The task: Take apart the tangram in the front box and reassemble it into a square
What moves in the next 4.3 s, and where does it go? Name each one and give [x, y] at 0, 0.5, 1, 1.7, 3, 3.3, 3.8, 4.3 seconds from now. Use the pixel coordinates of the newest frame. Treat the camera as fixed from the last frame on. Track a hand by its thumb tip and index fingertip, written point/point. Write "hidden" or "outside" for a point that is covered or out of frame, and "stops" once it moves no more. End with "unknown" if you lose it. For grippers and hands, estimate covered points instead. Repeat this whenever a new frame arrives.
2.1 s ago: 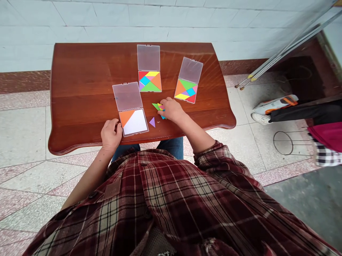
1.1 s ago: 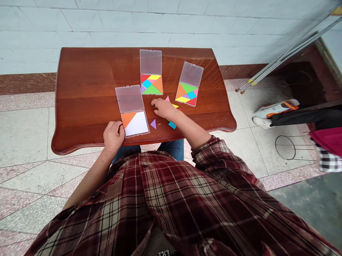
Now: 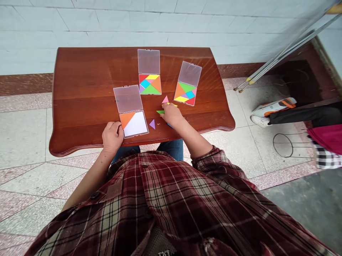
large green triangle piece: [161, 112] [162, 113] [163, 113] [164, 114] [164, 114] [166, 113] [163, 113] [156, 107]
left hand: [120, 127]/[122, 125] [120, 128]/[122, 125] [120, 127]/[122, 125] [120, 128]/[122, 125] [125, 124]/[128, 123] [162, 114]/[161, 110] [162, 119]/[159, 111] [152, 109]/[151, 105]
right hand: [162, 115]/[163, 108] [164, 117]/[167, 108] [166, 117]/[167, 109] [167, 119]/[171, 111] [170, 108]/[167, 106] [173, 120]/[173, 116] [166, 123]/[168, 116] [167, 123]/[170, 116]

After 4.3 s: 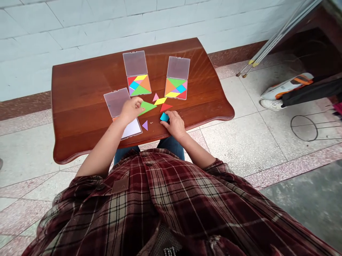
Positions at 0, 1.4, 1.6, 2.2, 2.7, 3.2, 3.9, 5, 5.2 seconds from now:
large green triangle piece: [146, 107] [132, 133] [132, 133] [134, 133] [134, 132] [133, 127] [127, 132] [136, 129] [138, 127]
left hand: [144, 110]/[142, 106] [116, 137]/[119, 134] [116, 137]/[119, 134] stops
right hand: [161, 122]/[163, 114] [133, 131]/[136, 127] [135, 130]/[136, 127] [138, 131]/[142, 129] [137, 129]/[140, 127] [135, 130]/[141, 128] [132, 143]/[129, 136] [142, 134]/[142, 133] [143, 129]/[144, 128]

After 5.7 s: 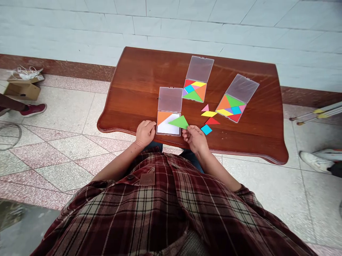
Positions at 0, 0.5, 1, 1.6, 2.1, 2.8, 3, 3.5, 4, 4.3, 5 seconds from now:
large green triangle piece: [180, 122] [187, 119] [183, 120] [176, 125] [178, 126] [176, 124] [177, 124] [177, 127] stops
left hand: [153, 127]/[156, 125] [153, 126]/[156, 125] [155, 125]/[158, 125] [173, 130]/[168, 132] [171, 133]/[169, 130] [168, 130]/[167, 126] [166, 129]/[166, 128] [166, 129]/[165, 131] [170, 130]/[171, 131] [158, 118]/[160, 120] [154, 120]/[155, 119]
right hand: [186, 127]/[189, 129] [187, 129]/[190, 130] [182, 130]/[186, 132] [179, 129]/[180, 132] [179, 129]/[182, 133] [180, 125]/[182, 127] [186, 124]/[187, 125] [184, 126]/[186, 127] [184, 127]/[185, 127] [185, 126]/[186, 127] [208, 127]/[208, 125]

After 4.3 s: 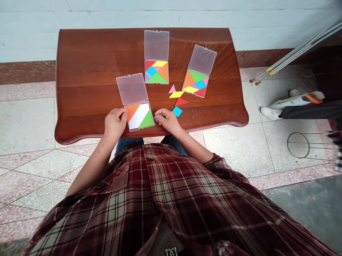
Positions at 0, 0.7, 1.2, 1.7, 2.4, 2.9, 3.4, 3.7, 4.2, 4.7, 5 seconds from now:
red triangle piece: [181, 102] [181, 102] [181, 102] [181, 101] [178, 103] [142, 117] [143, 109] [144, 108] [141, 112] [141, 109] [143, 108]
left hand: [125, 115]/[129, 115] [122, 117]/[124, 115] [122, 117]/[124, 115] [122, 118]/[124, 116] [123, 118]/[125, 115] [123, 118]/[126, 116] [124, 118]/[126, 117] [124, 119]/[126, 117] [136, 116]/[136, 118] [142, 113]/[141, 112] [143, 113]/[141, 106]
right hand: [154, 116]/[156, 116] [178, 111]/[178, 108] [178, 115]/[181, 108] [178, 105]/[181, 100] [179, 104]/[184, 105] [145, 118]/[148, 117] [149, 109]/[147, 110] [152, 109]/[147, 110] [149, 111]/[145, 113] [161, 107]/[155, 109] [161, 113]/[156, 114]

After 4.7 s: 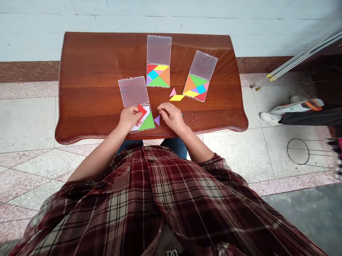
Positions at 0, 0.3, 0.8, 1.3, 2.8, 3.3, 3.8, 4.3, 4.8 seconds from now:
red triangle piece: [142, 111] [144, 110] [145, 110] [145, 111] [143, 117] [148, 121] [148, 121] [151, 118] [143, 120]
left hand: [143, 114]/[142, 114] [144, 115]/[143, 108] [143, 112]/[145, 110] [140, 111]/[141, 110] [138, 112]/[144, 111] [140, 115]/[140, 119] [143, 119]/[143, 119] [146, 116]/[146, 117] [124, 121]/[125, 116]
right hand: [162, 110]/[156, 111] [162, 115]/[157, 117] [161, 117]/[157, 119] [161, 118]/[157, 120] [157, 120]/[153, 122] [157, 122]/[154, 124] [149, 129]/[149, 122] [155, 122]/[152, 120] [148, 126]/[148, 122]

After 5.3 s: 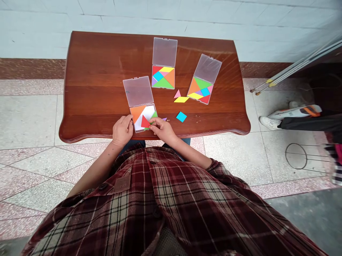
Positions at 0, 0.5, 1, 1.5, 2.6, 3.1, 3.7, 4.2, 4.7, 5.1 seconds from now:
red triangle piece: [145, 122] [140, 127] [138, 127] [149, 115] [171, 108] stops
yellow parallelogram piece: [181, 100] [181, 100] [181, 100] [181, 100] [181, 99] [176, 101] [142, 126] stops
right hand: [150, 127]/[149, 124] [145, 129]/[144, 129] [143, 132]/[143, 131] [154, 119]/[158, 122] [178, 99]/[180, 97] [176, 105]/[175, 100] [147, 122]/[141, 123] [145, 122]/[140, 124] [144, 122]/[140, 125] [142, 126]/[140, 128]

